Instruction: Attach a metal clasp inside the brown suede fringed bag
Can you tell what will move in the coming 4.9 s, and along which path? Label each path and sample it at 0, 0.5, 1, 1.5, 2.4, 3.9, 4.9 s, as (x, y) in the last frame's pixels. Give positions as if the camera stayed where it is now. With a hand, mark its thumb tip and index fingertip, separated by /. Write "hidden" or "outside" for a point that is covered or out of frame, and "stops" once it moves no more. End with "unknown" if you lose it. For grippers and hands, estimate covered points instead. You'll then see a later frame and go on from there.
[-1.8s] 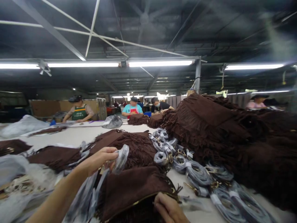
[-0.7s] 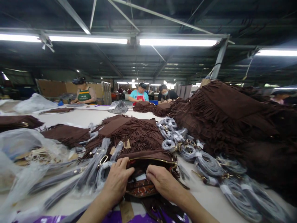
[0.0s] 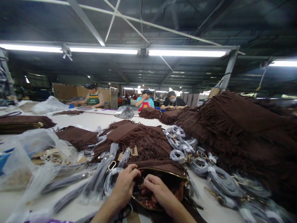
brown suede fringed bag: (158, 180) (159, 181) (161, 181) (160, 181) (159, 183) (163, 182) (164, 182)
coiled plastic-wrapped strap with gold clasp: (112, 180) (112, 180) (112, 180) (112, 180) (117, 186) (130, 181) (132, 183)
left hand: (131, 188)/(138, 181) (136, 191)/(139, 189) (132, 189)/(138, 187) (136, 185)/(140, 189) (108, 176)/(106, 177) (133, 168)/(134, 169) (137, 170)/(137, 179)
right hand: (143, 182)/(145, 187) (143, 183)/(145, 190) (147, 191)/(143, 196) (145, 191)/(141, 195) (138, 188)/(139, 196) (139, 187)/(141, 194) (140, 189)/(142, 197)

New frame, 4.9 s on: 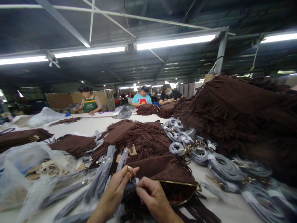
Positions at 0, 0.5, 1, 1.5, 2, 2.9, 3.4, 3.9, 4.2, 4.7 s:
brown suede fringed bag: (162, 178) (168, 178) (170, 176) (168, 176) (169, 175) (164, 176) (164, 175) (165, 172) stops
coiled plastic-wrapped strap with gold clasp: (129, 185) (135, 184) (138, 184) (136, 184) (136, 186) (127, 193) (128, 185) (127, 182) (126, 182) (126, 188)
left hand: (132, 171)/(134, 179) (145, 166)/(144, 175) (148, 166)/(145, 177) (145, 166)/(148, 175) (144, 170)/(145, 174) (151, 179)/(152, 186) (158, 189)/(158, 195) (153, 180)/(153, 187) (152, 178)/(154, 186) (149, 174)/(153, 172)
right hand: (138, 189)/(141, 198) (145, 183)/(148, 191) (147, 180)/(148, 187) (147, 176)/(147, 184) (147, 176)/(147, 183) (165, 166)/(163, 168) (164, 167)/(160, 169) (163, 163)/(157, 167) (161, 168)/(158, 171) (156, 173)/(156, 176)

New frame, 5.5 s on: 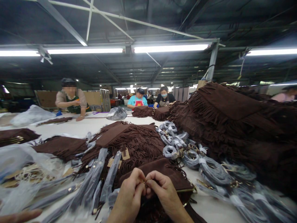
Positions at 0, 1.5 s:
brown suede fringed bag: (157, 177) (159, 184)
coiled plastic-wrapped strap with gold clasp: (115, 197) (142, 186)
left hand: (141, 185)/(144, 186) (138, 193)/(147, 184)
right hand: (145, 180)/(146, 186) (144, 206)/(142, 176)

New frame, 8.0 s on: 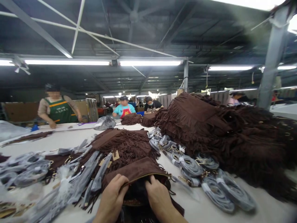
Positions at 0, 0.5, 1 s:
brown suede fringed bag: (137, 178) (135, 187) (134, 183)
left hand: (128, 185)/(130, 191) (112, 215)/(114, 205) (100, 211)/(111, 203)
right hand: (150, 188)/(145, 186) (154, 198)/(146, 198) (166, 182)/(162, 183)

